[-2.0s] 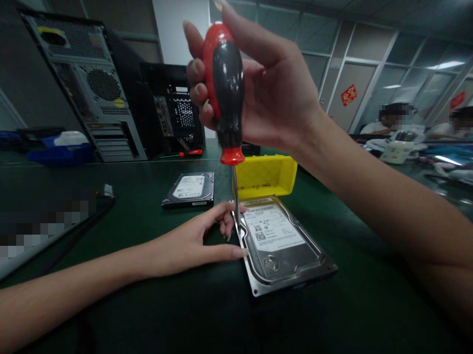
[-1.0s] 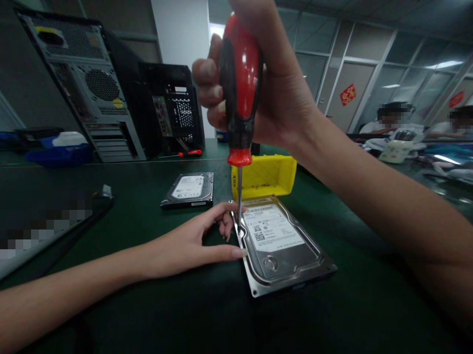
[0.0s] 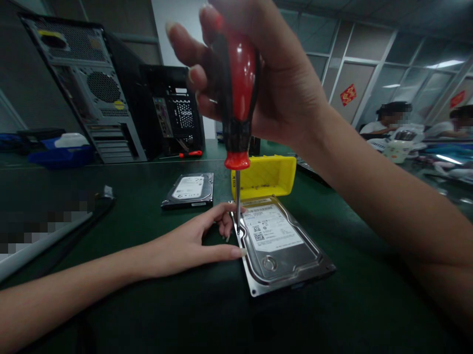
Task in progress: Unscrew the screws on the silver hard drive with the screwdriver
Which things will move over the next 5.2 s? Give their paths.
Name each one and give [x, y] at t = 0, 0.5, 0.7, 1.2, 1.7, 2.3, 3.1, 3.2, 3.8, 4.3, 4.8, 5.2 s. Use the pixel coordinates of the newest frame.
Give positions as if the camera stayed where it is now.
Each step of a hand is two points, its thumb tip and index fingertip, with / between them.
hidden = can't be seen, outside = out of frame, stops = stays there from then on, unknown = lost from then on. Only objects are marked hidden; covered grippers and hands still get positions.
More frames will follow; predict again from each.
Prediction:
red and black screwdriver: [238, 104] [232, 104] [228, 103] [233, 102] [225, 103] [231, 103] [224, 104] [224, 103] [229, 104] [234, 105] [238, 105] [240, 105]
right hand: outside/[196, 22] outside/[203, 46] outside/[173, 24] outside/[193, 35] outside/[186, 32] outside/[165, 1] outside outside/[164, 16] unknown

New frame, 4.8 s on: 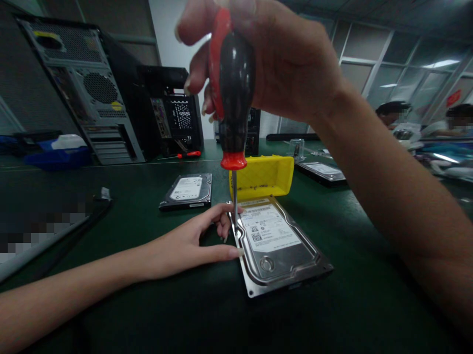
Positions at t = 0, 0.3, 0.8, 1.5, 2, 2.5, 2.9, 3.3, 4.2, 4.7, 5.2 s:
red and black screwdriver: [233, 104] [235, 105] [241, 107] [243, 107] [236, 107] [233, 106] [239, 109] [241, 108] [244, 107] [233, 111] [234, 106]
right hand: outside/[180, 35] outside/[186, 49] [205, 18]/[205, 71] outside/[230, 75] outside/[190, 60] [213, 15]/[195, 64] [192, 3]/[206, 78] unknown

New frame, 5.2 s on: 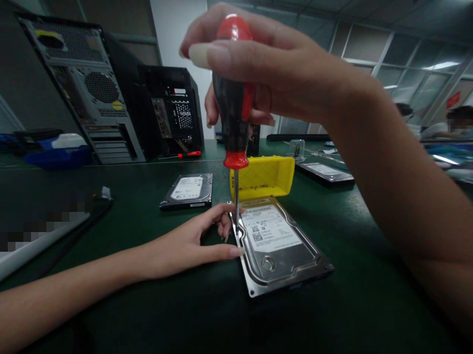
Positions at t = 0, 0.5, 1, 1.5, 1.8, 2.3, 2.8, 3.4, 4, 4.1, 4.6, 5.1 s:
red and black screwdriver: [235, 108] [246, 95] [232, 111] [229, 118] [232, 109] [236, 106] [231, 116] [238, 110] [231, 109] [231, 109] [243, 111] [234, 109]
right hand: [210, 54]/[184, 57] outside/[212, 35] [208, 46]/[203, 69] [201, 58]/[198, 81] [205, 43]/[201, 70] [208, 36]/[204, 67] [205, 56]/[203, 76] [232, 54]/[205, 69] [247, 65]/[201, 28] [248, 65]/[200, 24] [225, 33]/[219, 65] [225, 31]/[218, 57]

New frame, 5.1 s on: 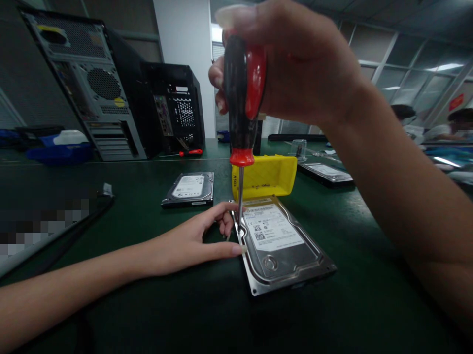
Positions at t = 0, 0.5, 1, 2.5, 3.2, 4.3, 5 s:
red and black screwdriver: [244, 104] [233, 100] [242, 94] hidden hidden hidden hidden
left hand: [246, 246]/[247, 214] [247, 246]/[247, 214] [245, 248]/[247, 211] [259, 302]/[257, 217] unknown
right hand: [238, 24]/[231, 50] [251, 27]/[189, 1] outside/[223, 27] unknown

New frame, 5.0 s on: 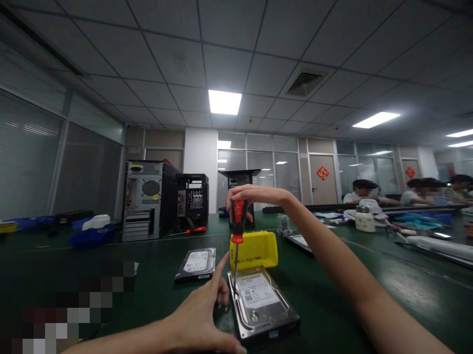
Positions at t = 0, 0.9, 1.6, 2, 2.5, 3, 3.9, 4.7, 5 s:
left hand: outside/[224, 253] outside/[231, 267] outside/[235, 276] outside/[237, 276] outside/[237, 276] [239, 340]/[238, 271] [236, 326]/[236, 268] [241, 329]/[239, 268] [242, 323]/[239, 267]
right hand: [233, 200]/[224, 209] [232, 202]/[224, 209] [228, 205]/[221, 208] [240, 206]/[227, 213] [238, 205]/[228, 211] [237, 205]/[228, 210] [244, 210]/[234, 206] [238, 207]/[237, 210] [242, 208]/[238, 210]

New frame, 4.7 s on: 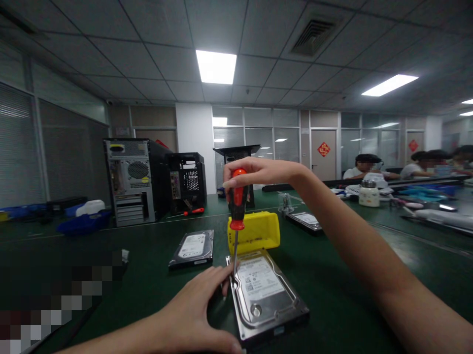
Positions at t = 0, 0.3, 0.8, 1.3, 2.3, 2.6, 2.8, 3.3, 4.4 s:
left hand: outside/[237, 263] [242, 350]/[237, 261] [242, 346]/[236, 262] [238, 346]/[235, 261] [241, 339]/[236, 259] [238, 340]/[236, 259] [237, 341]/[236, 259] [239, 340]/[236, 260] [239, 336]/[234, 262]
right hand: [230, 187]/[229, 191] [237, 187]/[233, 190] [230, 190]/[231, 194] [233, 191]/[220, 182] [240, 192]/[224, 183] [227, 187]/[224, 187] [222, 190]/[214, 187] [228, 190]/[213, 182] [214, 181]/[235, 190]

